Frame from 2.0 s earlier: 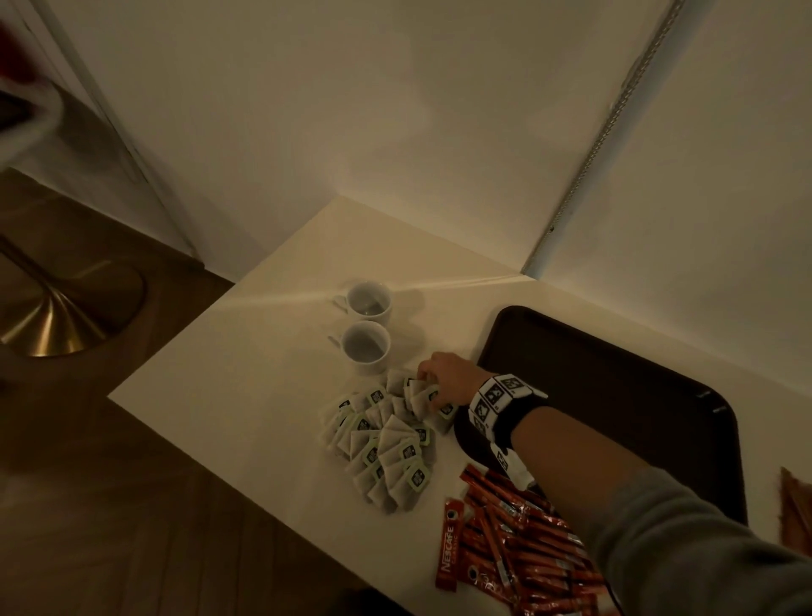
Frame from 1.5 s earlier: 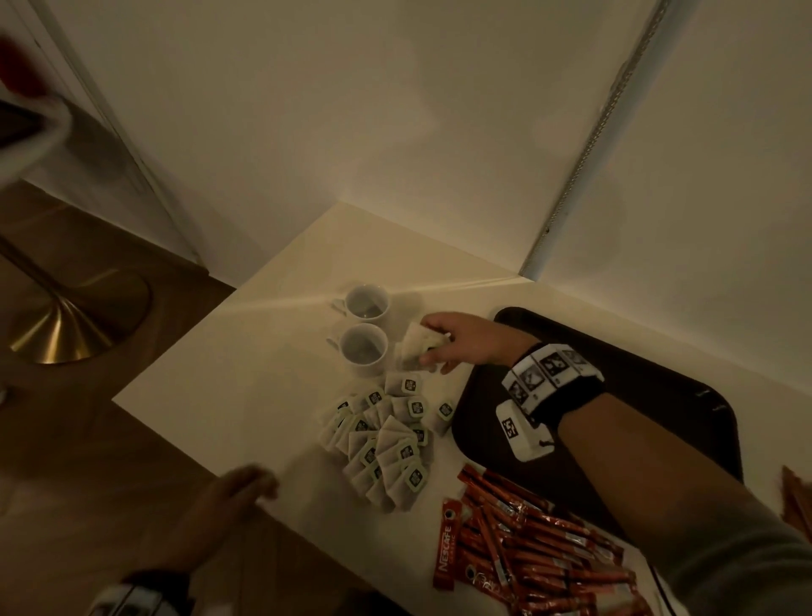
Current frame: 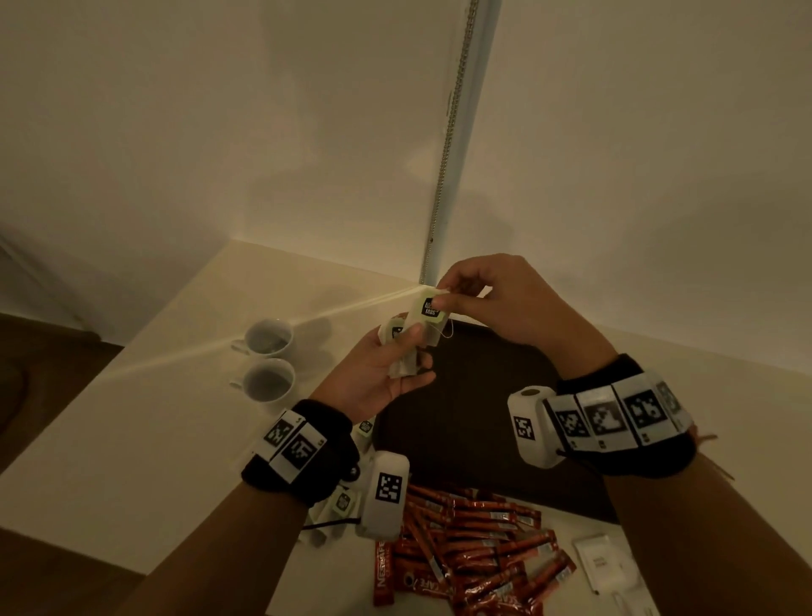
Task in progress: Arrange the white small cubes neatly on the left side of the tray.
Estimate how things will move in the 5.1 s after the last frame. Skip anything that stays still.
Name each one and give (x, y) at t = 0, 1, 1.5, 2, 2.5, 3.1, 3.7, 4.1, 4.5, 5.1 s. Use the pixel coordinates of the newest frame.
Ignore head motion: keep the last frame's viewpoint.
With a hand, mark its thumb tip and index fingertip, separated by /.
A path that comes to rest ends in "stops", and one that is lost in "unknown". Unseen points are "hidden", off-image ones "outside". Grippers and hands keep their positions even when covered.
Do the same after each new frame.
white tea bag with green tag: (429, 316) (440, 300) (436, 296) (434, 291) (433, 284) (439, 288) (416, 342) (421, 319) stops
white tea bag with green tag: (398, 345) (404, 323) (402, 321) (399, 320) (412, 323) (406, 326) (345, 310) (334, 321) (345, 325) (390, 283)
left hand: (419, 323)/(429, 321) (422, 298)/(428, 292) (421, 295)/(427, 291) (417, 291)/(423, 288) (444, 308)/(450, 294) (436, 307)/(439, 297) (318, 266)/(370, 287) (306, 283)/(358, 300) (313, 284)/(369, 303) (369, 267)/(402, 275)
right hand: (431, 300)/(434, 297) (438, 276)/(449, 281) (440, 267)/(444, 277) (429, 281)/(436, 281) (434, 275)/(440, 281) (441, 265)/(436, 265) (421, 334)/(419, 333) (430, 311)/(428, 312) (436, 300)/(429, 300) (392, 269)/(386, 261)

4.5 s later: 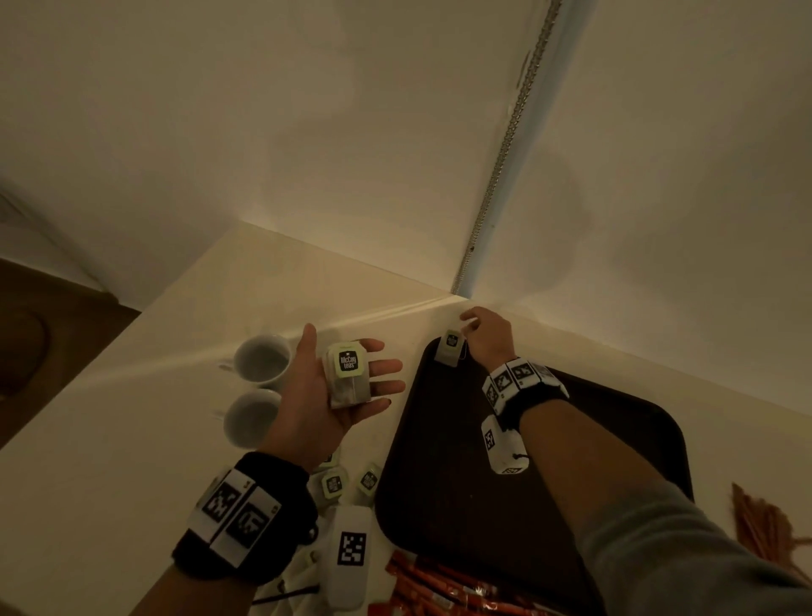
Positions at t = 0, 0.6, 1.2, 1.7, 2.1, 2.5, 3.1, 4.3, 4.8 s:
white tea bag with green tag: (349, 373) (412, 335) (441, 322) (444, 315) (452, 318) (453, 328) (474, 326) (475, 355) (475, 355)
white tea bag with green tag: hidden (391, 382) (401, 373) (399, 372) (403, 367) (407, 365) (386, 371) (368, 355) (403, 313)
left hand: (310, 320)/(383, 350) (385, 317)/(430, 323) (442, 339)/(452, 317) (436, 337)/(447, 315) (445, 338)/(452, 311) (446, 338)/(456, 319) (399, 326)/(419, 328) (324, 309)/(398, 325) (398, 269)/(425, 275)
right hand: (470, 323)/(461, 321) (417, 318)/(409, 305) (428, 284)/(428, 278) (444, 275)/(437, 255) (447, 283)/(446, 271) (447, 287)/(455, 289) (479, 304)/(479, 301) (485, 339)/(485, 335) (402, 290)/(403, 285)

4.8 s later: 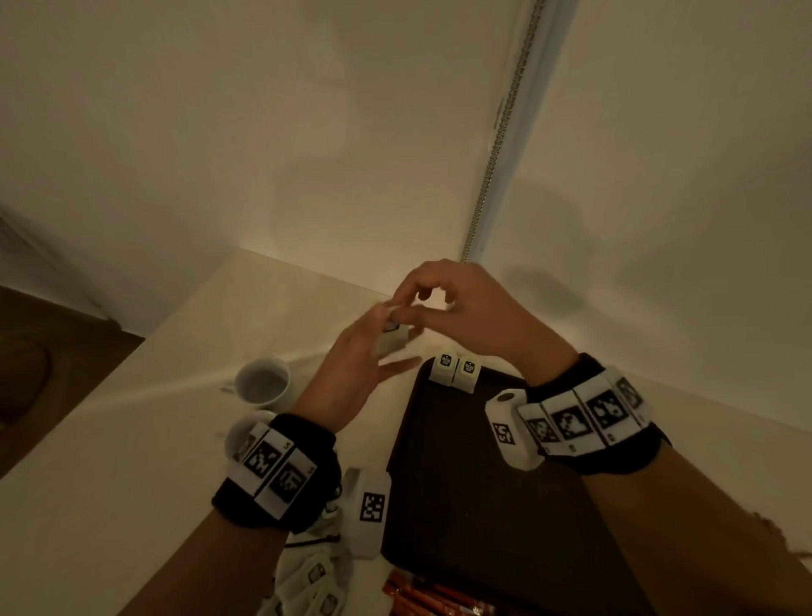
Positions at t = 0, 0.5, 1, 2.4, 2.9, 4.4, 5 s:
white tea bag with green tag: (391, 334) (416, 308) (421, 313) (489, 379) (485, 388) stops
white tea bag with green tag: hidden hidden hidden (359, 508) (359, 508) hidden (323, 418)
white tea bag with green tag: hidden hidden hidden hidden hidden (240, 467) (272, 454)
left hand: (386, 293)/(413, 298) (442, 340)/(440, 314) (427, 341)/(447, 332) (204, 544)/(224, 539) (212, 558)/(231, 552) (266, 447)/(272, 430) (309, 427)/(312, 426)
right hand: (392, 313)/(392, 308) (419, 273)/(409, 268) (425, 274)/(405, 262) (499, 368)/(499, 366) (402, 413)/(400, 395) (349, 505)/(346, 483) (321, 416)/(322, 402)

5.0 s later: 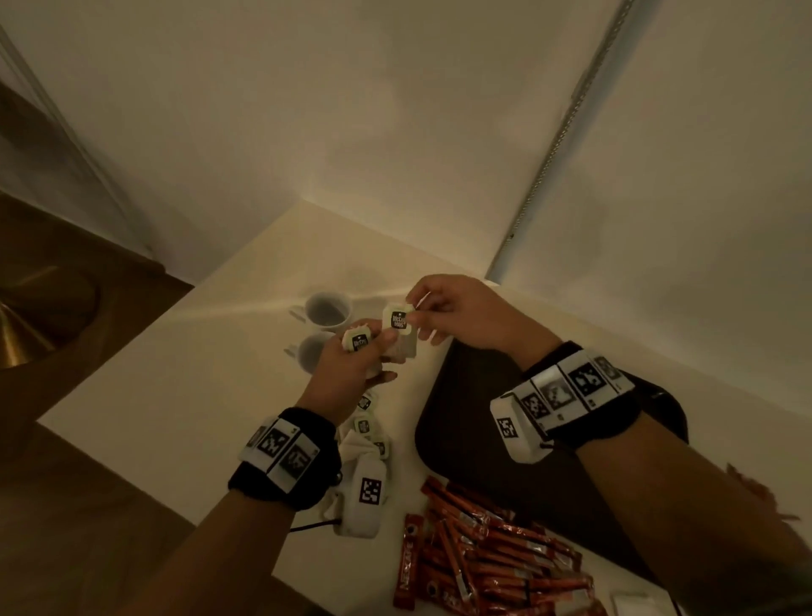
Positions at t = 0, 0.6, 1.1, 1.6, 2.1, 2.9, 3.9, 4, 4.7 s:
white tea bag with green tag: (400, 329) (442, 291) (455, 277) (463, 274) (464, 270) (474, 275) (483, 338) (485, 331) (485, 330)
white tea bag with green tag: (362, 348) (402, 320) (413, 315) (431, 312) (417, 305) (426, 306) (389, 328) (389, 327) (420, 322)
left hand: (393, 330)/(395, 330) (431, 296)/(434, 291) (443, 292)/(443, 286) (474, 293)/(468, 277) (466, 285)/(458, 271) (465, 292)/(469, 273) (378, 286)/(420, 297) (378, 286)/(420, 297) (396, 266)/(454, 299)
right hand: (406, 321)/(407, 311) (445, 263)/(457, 271) (458, 258)/(464, 260) (454, 261)/(482, 276) (459, 251)/(464, 246) (474, 247)/(470, 241) (488, 329)/(488, 326) (489, 324)/(490, 322) (449, 279)/(450, 269)

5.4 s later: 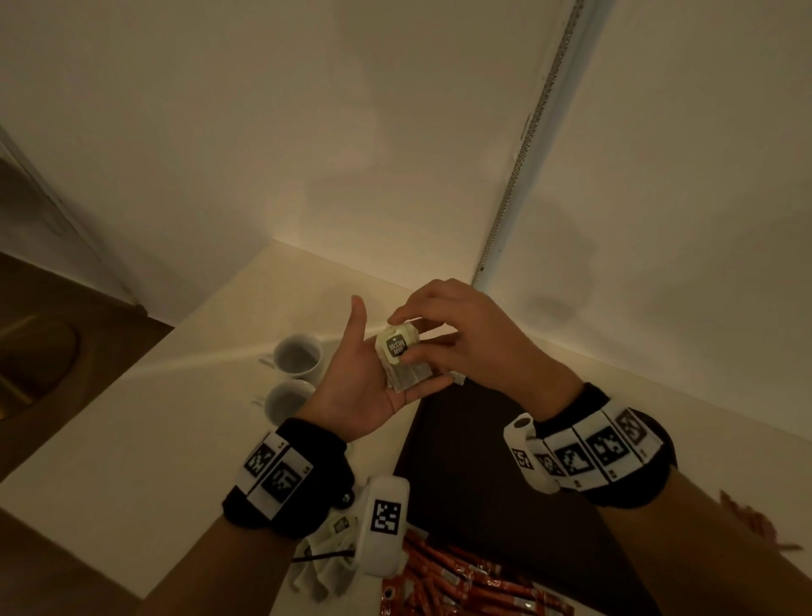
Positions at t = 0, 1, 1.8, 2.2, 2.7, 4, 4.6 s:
white tea bag with green tag: (402, 354) (430, 317) (442, 304) (481, 366) (479, 376) stops
white tea bag with green tag: hidden (398, 349) (393, 347) (368, 366) (363, 370) (426, 295) (429, 307)
left hand: (357, 295)/(437, 318) (434, 335)/(443, 320) (419, 319)/(424, 309) (355, 319)/(388, 323) (349, 329)/(383, 333) (456, 317)/(446, 290) (432, 327)/(450, 320)
right hand: (399, 354)/(388, 319) (413, 291)/(419, 272) (442, 280)/(444, 274) (486, 354)/(478, 347) (489, 368)/(488, 363) (421, 265)/(418, 263) (419, 259)/(420, 265)

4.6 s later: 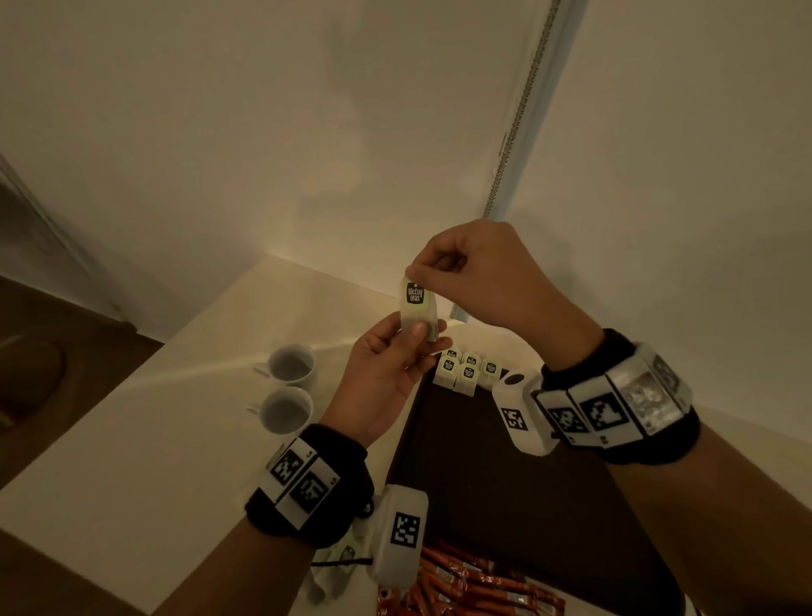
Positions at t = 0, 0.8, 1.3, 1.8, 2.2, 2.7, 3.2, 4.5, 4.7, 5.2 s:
white tea bag with green tag: (417, 307) (460, 330) (490, 403) (488, 385) stops
white tea bag with green tag: hidden hidden hidden hidden hidden hidden (320, 452) (422, 348) (424, 343) (416, 342)
small bunch of white tea bags: hidden hidden hidden hidden hidden hidden (314, 468) (377, 367) (390, 372) (374, 350)
left hand: (421, 327)/(437, 319) (389, 355)/(391, 341) (212, 516)/(229, 511) (169, 556)/(194, 546) (190, 557)/(209, 548) (160, 588)/(182, 573) (233, 469)/(262, 475) (402, 344)/(410, 346) (408, 344)/(425, 337) (403, 333)/(412, 333)
right hand: (407, 265)/(409, 271) (470, 308)/(466, 306) (502, 390)/(499, 387) (498, 373)/(498, 372) (378, 457)/(374, 432) (323, 528)/(325, 498) (328, 465)/(321, 448) (395, 319)/(433, 333) (399, 297)/(439, 333) (418, 323)/(429, 325)

